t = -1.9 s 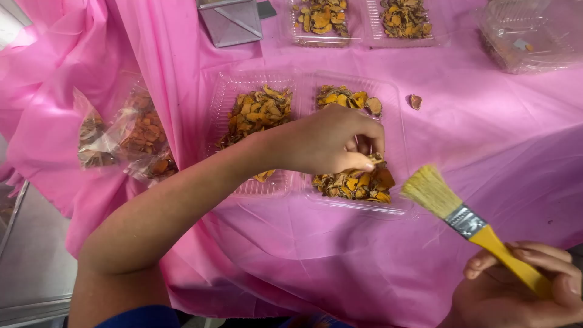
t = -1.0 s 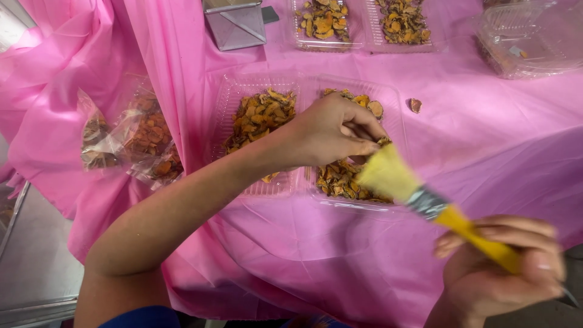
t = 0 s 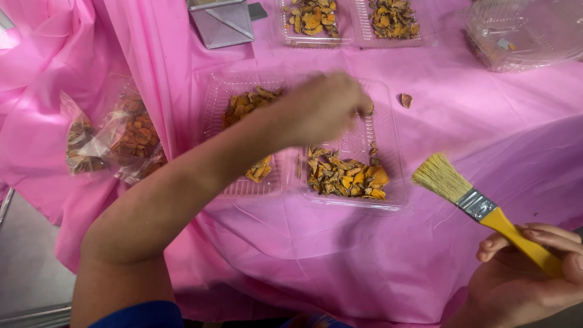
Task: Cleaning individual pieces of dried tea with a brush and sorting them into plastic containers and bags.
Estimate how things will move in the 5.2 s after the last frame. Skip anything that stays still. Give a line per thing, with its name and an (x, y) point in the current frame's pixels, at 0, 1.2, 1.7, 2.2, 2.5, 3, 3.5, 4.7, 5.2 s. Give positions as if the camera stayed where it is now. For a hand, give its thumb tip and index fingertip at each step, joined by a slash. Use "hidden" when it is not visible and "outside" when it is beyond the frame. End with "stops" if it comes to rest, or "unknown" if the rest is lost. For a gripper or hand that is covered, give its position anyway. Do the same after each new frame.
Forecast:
yellow-handled paintbrush: (492, 217) (442, 221) (460, 215) (508, 226) (498, 225) (487, 224) (453, 210) (503, 219) (488, 218)
broad dried orange tea slice: hidden (378, 154) (398, 142) hidden hidden hidden hidden hidden hidden
dried orange tea slice: hidden hidden hidden hidden hidden hidden (374, 145) (376, 92) (373, 97)
left hand: (344, 118)/(348, 136) (380, 146)/(388, 152) (393, 123)/(403, 125) (352, 73)/(363, 80) (350, 178)/(367, 151) (362, 158)/(365, 157) (373, 147)/(380, 141) (377, 82)/(383, 83) (337, 183)/(336, 173)
right hand: (577, 257)/(528, 240) (529, 270)/(470, 241) (570, 272)/(508, 230) outside/(547, 250) outside/(534, 249) (571, 262)/(523, 249) (544, 254)/(485, 226) outside/(540, 244) (570, 259)/(521, 240)

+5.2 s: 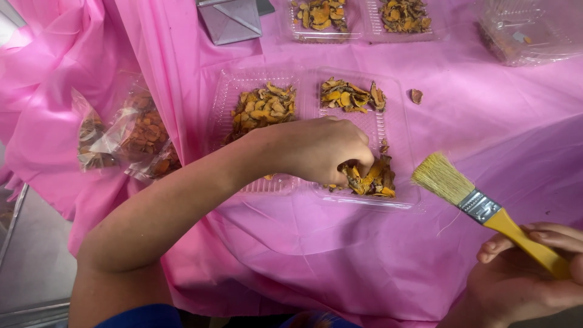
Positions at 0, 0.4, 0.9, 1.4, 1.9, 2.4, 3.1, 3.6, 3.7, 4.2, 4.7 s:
yellow-handled paintbrush: (496, 219) (480, 213) (442, 209) (473, 197) (528, 200) (515, 207) (503, 207) (489, 207) (488, 207) (459, 221) (496, 195)
dried orange tea slice: hidden (372, 149) (383, 131) (389, 129) (377, 66) hidden hidden hidden hidden hidden hidden
dried orange tea slice: hidden hidden hidden hidden hidden hidden hidden (371, 160) (375, 156) (398, 140) (390, 116)
left hand: (342, 182)/(341, 172) (369, 163)/(368, 153) (373, 138)/(388, 126) (382, 139)/(390, 130) (378, 69)/(380, 68) (352, 185)/(342, 166) (350, 182)/(381, 179) (366, 162)/(369, 166) (373, 159)/(375, 159) (390, 147)/(402, 142) (383, 121)/(389, 122)
right hand: (582, 261)/(531, 242) (568, 247)/(514, 234) (530, 251)/(473, 232) (549, 252)/(508, 223) outside/(562, 224) outside/(545, 231) (581, 256)/(533, 232) (573, 252)/(524, 229) (574, 255)/(524, 231) (539, 285)/(494, 247) (564, 246)/(530, 218)

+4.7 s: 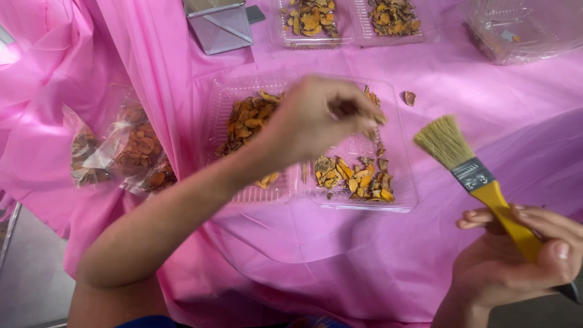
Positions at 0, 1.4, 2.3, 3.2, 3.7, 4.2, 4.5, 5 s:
yellow-handled paintbrush: (489, 194) (474, 213) (450, 212) (463, 219) (484, 222) (486, 227) (481, 227) (463, 202)
dried orange tea slice: (379, 119) (334, 82) (334, 82) (334, 82) hidden hidden hidden hidden
dried orange tea slice: hidden hidden (379, 145) (399, 149) (348, 63) hidden hidden hidden
left hand: (373, 124)/(379, 124) (363, 190)/(376, 175) (368, 165)/(377, 154) (379, 161)/(401, 155) (335, 65)/(347, 65) (332, 132)/(350, 143) (315, 162)/(323, 169) (357, 139)/(372, 125)
right hand: (559, 243)/(524, 216) (555, 256)/(501, 234) (524, 255)/(480, 237) (551, 245)/(493, 236) (564, 249)/(517, 245) (569, 253)/(520, 249) (563, 251)/(514, 248) (533, 234)/(492, 222)

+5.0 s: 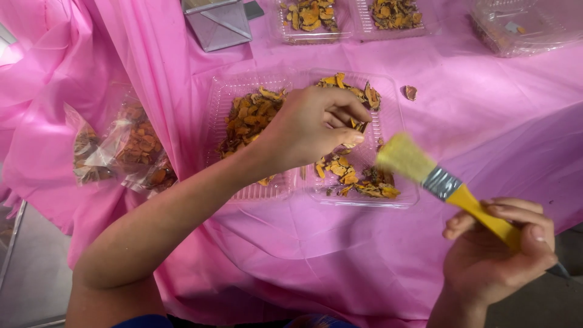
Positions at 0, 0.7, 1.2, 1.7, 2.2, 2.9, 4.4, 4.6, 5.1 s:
yellow-handled paintbrush: (463, 199) (466, 193) (485, 203) (473, 206) (463, 194) (434, 190) (458, 182) (461, 185) (453, 188)
open clear plastic clamshell container of tea: (303, 137) (303, 137) (303, 137) (303, 137) (292, 129) (297, 132) stops
dried orange tea slice: (357, 130) (366, 109) hidden hidden hidden hidden hidden hidden hidden
dried orange tea slice: hidden hidden hidden hidden (333, 137) (352, 130) (337, 60) hidden hidden
left hand: (355, 136)/(370, 122) (370, 126)/(377, 111) (367, 86)/(373, 79) (326, 163)/(329, 165) (303, 136)/(315, 140) (343, 127)/(356, 133) (329, 59)/(336, 61) (317, 67)/(323, 62) (319, 157)/(329, 160)
right hand: (534, 230)/(492, 218) (546, 216)/(496, 209) (558, 230)/(515, 223) (541, 228)/(501, 223) (526, 217)/(490, 209) (513, 219)/(460, 207) (529, 216)/(486, 194) (531, 219)/(486, 203) (529, 222)/(484, 201)

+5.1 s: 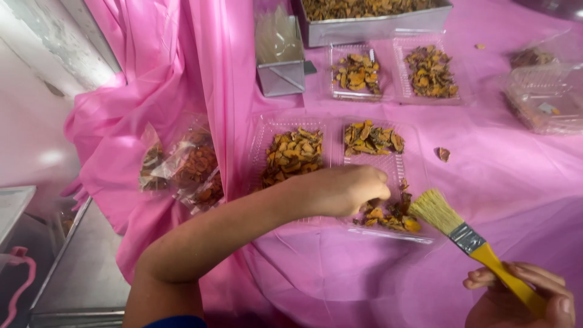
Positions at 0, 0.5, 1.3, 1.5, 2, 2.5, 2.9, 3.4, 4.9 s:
yellow-handled paintbrush: (482, 252) (478, 237) (476, 234) (479, 233) (500, 225) (471, 243) (514, 240) (550, 255) (443, 214)
dried orange tea slice: hidden hidden (407, 167) (399, 169) (400, 171) (399, 183) hidden hidden hidden
left hand: (351, 201)/(361, 205) (384, 195)/(380, 209) (405, 171)/(416, 157) (392, 166)/(407, 159) (399, 179)/(408, 164) (398, 179)/(408, 172) (355, 121)/(366, 127) (385, 178)/(407, 187) (382, 210)/(366, 206)
right hand: (562, 301)/(514, 271) (511, 251)/(477, 254) (519, 298)/(508, 263) (520, 299)/(501, 255) (579, 270)/(550, 241) (557, 275)/(508, 258) outside/(546, 258) outside (481, 248)/(461, 230)

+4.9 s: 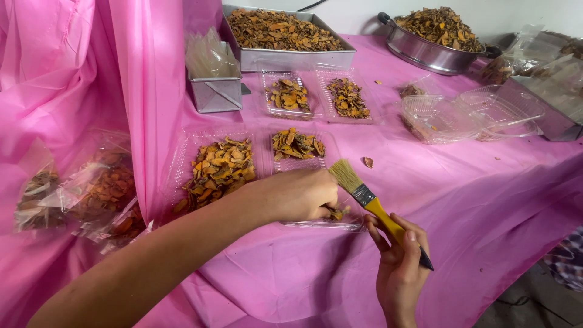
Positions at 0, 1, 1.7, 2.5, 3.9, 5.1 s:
yellow-handled paintbrush: (376, 209) (377, 221) (371, 230) (394, 200) (437, 235) (416, 233)
left hand: (326, 213)/(311, 212) (313, 174)/(322, 171) (317, 170)/(319, 172) (321, 177)/(324, 174) (339, 217)/(332, 210) (343, 169)/(341, 172)
right hand: (410, 232)/(392, 221) (428, 243)/(400, 232) (423, 239)/(394, 236) (448, 219)/(416, 211) (491, 267)/(464, 251) (467, 275)/(440, 255)

